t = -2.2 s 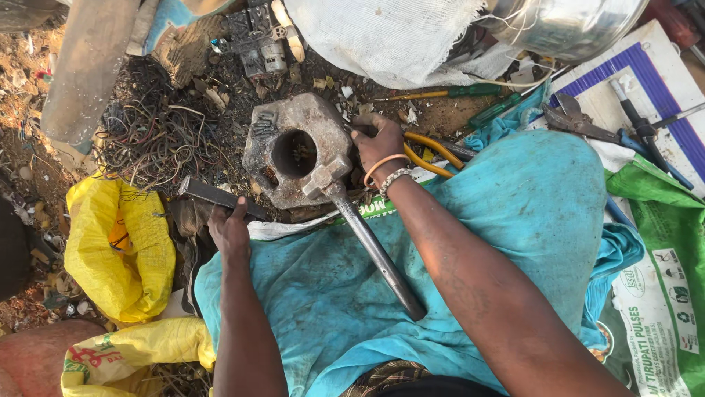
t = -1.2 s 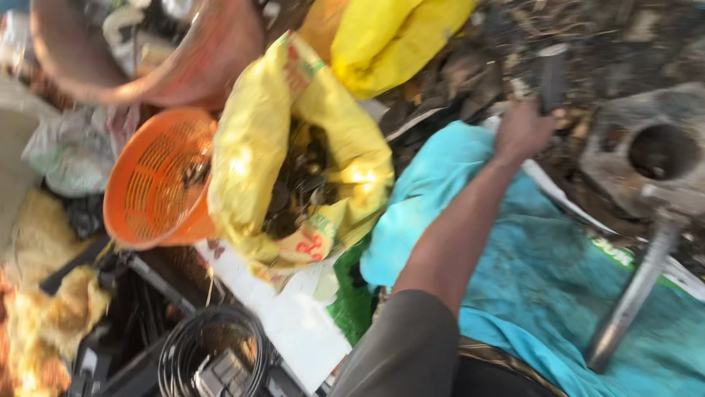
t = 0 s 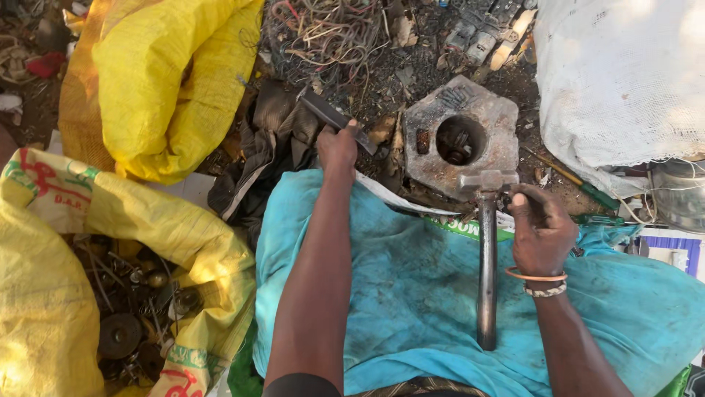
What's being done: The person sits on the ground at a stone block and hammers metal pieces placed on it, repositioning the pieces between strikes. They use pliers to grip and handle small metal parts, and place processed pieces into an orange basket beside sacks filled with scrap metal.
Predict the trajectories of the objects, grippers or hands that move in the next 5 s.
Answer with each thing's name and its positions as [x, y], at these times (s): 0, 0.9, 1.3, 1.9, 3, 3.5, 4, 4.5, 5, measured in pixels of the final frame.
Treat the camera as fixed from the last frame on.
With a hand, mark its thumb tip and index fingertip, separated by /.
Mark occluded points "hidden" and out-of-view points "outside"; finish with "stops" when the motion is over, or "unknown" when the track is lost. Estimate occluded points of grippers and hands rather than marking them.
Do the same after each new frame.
left hand: [354, 121]/[347, 123] [355, 128]/[344, 133] [360, 131]/[347, 136] [454, 173]/[465, 158] [461, 164]/[453, 163] [452, 123]/[449, 108] [461, 116]/[455, 97] [462, 172]/[464, 143] [464, 185]/[471, 163]
right hand: [517, 193]/[522, 185] [481, 111]/[475, 97] [490, 104]/[492, 95] [474, 175]/[463, 174] [503, 187]/[480, 176] [281, 236]/[289, 178] [440, 168]/[451, 147] [477, 183]/[477, 170] [482, 185]/[484, 179]

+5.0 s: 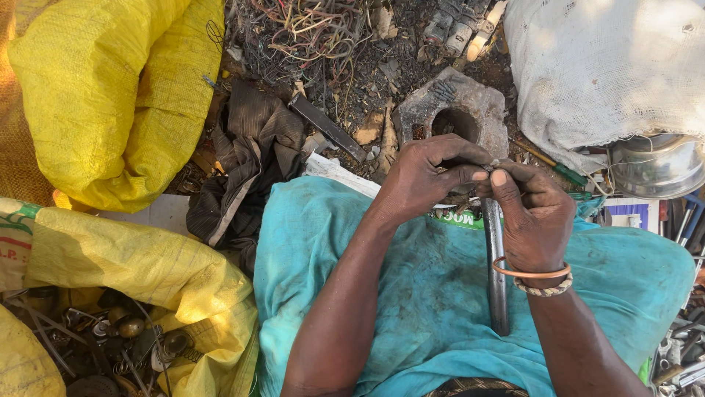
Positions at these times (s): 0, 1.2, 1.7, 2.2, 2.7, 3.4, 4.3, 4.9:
flat steel chisel: [327, 127] [327, 127] [319, 126] [301, 120] [309, 123] [331, 66] [368, 63] [385, 65]
small metal piece: [491, 167] hidden hidden hidden hidden hidden [483, 212] hidden
left hand: [483, 178]/[488, 155] [323, 98]/[333, 100] [332, 121]/[314, 124] [331, 141]/[291, 117] [306, 110]/[301, 119] [373, 98]/[323, 50] [394, 105]/[350, 52] [407, 99]/[363, 48]
right hand: [497, 177]/[495, 169] [432, 176]/[435, 171] [428, 174]/[426, 159] [480, 219]/[483, 208] [486, 209]/[491, 199] [440, 177]/[427, 161] [486, 222]/[508, 194] [542, 204]/[518, 171]

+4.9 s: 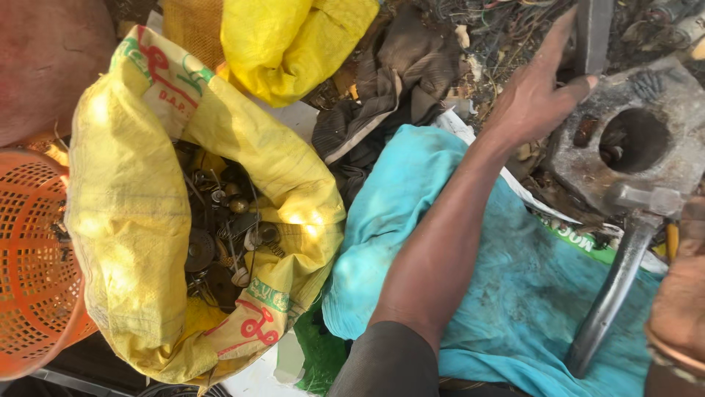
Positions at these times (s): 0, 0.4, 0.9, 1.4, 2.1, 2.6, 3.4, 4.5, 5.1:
steel hammer: [625, 265] [625, 265] [625, 265] [625, 265] [625, 265] [625, 265] [603, 262] [589, 220] [587, 220]
flat steel chisel: [595, 33] [559, 14] [509, 66] [520, 67] [496, 72] [486, 100] stops
small metal part: hidden hidden hidden [654, 130] [647, 224] [616, 213] [532, 144] [544, 143] [543, 140]
left hand: [591, 85]/[567, 7] [558, 81]/[541, 15] [525, 76]/[513, 66] [533, 77]/[512, 68] [504, 84]/[482, 68] [602, 196]/[593, 182] [533, 141]/[537, 137] [539, 146]/[537, 139] [539, 145]/[534, 139]
right hand: outside [488, 276]/[500, 232] [674, 105]/[686, 90] [663, 129]/[668, 118] [658, 242]/[661, 216] [623, 226]/[639, 209] [599, 246]/[588, 235] [557, 222]/[591, 200] [556, 224]/[600, 201]

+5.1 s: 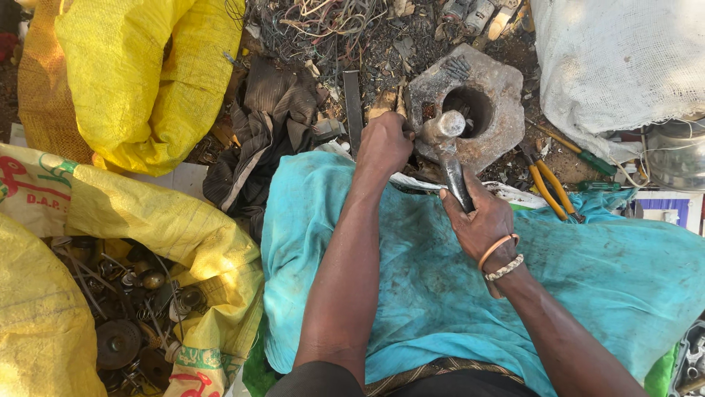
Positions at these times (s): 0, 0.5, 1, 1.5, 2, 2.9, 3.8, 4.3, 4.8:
steel hammer: [456, 182] [468, 185] [466, 183] [482, 210] [481, 229] stops
yellow-handled pliers: [548, 183] [548, 183] [548, 183] [548, 183] [523, 174] [525, 162] [544, 171] [528, 170] [523, 179]
small metal part: [412, 130] [413, 132] [415, 132] [417, 130] [441, 131] [505, 109] [515, 113] [506, 114] [491, 127]
left hand: [410, 135]/[406, 131] [410, 137]/[405, 134] [410, 133]/[405, 130] [417, 132]/[414, 127] [433, 132]/[441, 125] [520, 123]/[508, 113] [524, 129]/[518, 119] [513, 132]/[513, 114] [492, 116]/[473, 128]
right hand: [442, 194]/[467, 164] [450, 196]/[472, 165] [452, 198]/[474, 161] [472, 215]/[467, 204] [515, 187]/[534, 162] [503, 173]/[512, 140] [518, 176]/[531, 143] [495, 174]/[510, 151] [491, 181]/[506, 158]

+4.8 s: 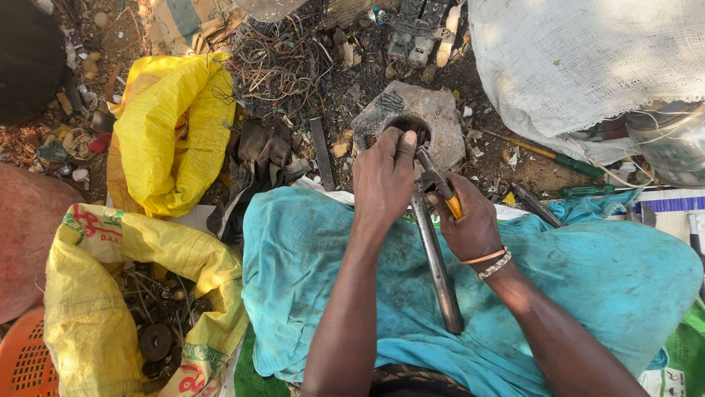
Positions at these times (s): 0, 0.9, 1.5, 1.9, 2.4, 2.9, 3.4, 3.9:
small metal part: [419, 148] [435, 158] [427, 158] [427, 156] [416, 158] [419, 153] [424, 149] [426, 159]
left hand: [408, 139]/[402, 151] [429, 159]/[434, 181] [427, 149]/[427, 167] [421, 163]/[414, 162] [411, 152]/[403, 157] [413, 142]/[411, 156] [411, 174]/[413, 143] [422, 167]/[414, 170]
right hand: [433, 197]/[444, 173] [444, 192]/[457, 170] [428, 204]/[444, 180] [426, 204]/[441, 179] [421, 205]/[433, 180] [420, 211]/[434, 182] [423, 211]/[433, 190] [426, 204]/[436, 181]

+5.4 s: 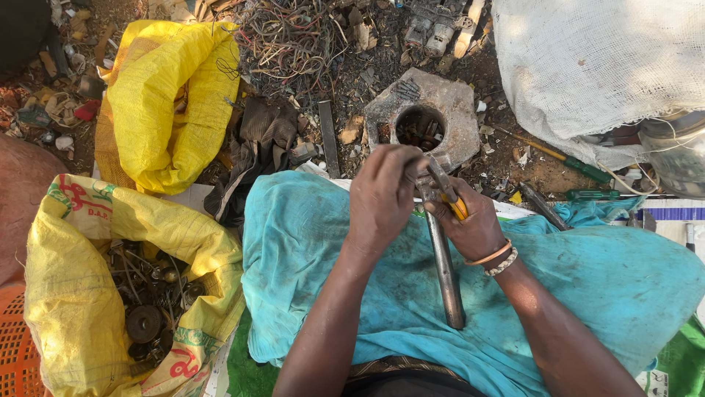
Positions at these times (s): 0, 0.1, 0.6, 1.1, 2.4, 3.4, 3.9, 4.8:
yellow-handled pliers: [449, 195] [446, 195] [453, 187] [450, 185] [448, 190] [455, 188] [453, 191] [460, 185]
small metal part: [425, 158] [419, 157] [430, 156] [423, 148] [423, 155] [428, 149] [432, 145] [434, 141]
left hand: [423, 160]/[417, 151] [413, 153]/[408, 148] [424, 168]/[421, 167] [420, 162]/[408, 150] [422, 152]/[409, 153] [415, 168]/[416, 148] [416, 175]/[424, 146] [424, 147]/[423, 162]
right hand: [427, 208]/[438, 181] [423, 209]/[434, 185] [434, 197]/[447, 172] [431, 199]/[445, 172] [428, 201]/[440, 175] [431, 209]/[437, 190] [443, 200]/[435, 194] [447, 188]/[456, 169]

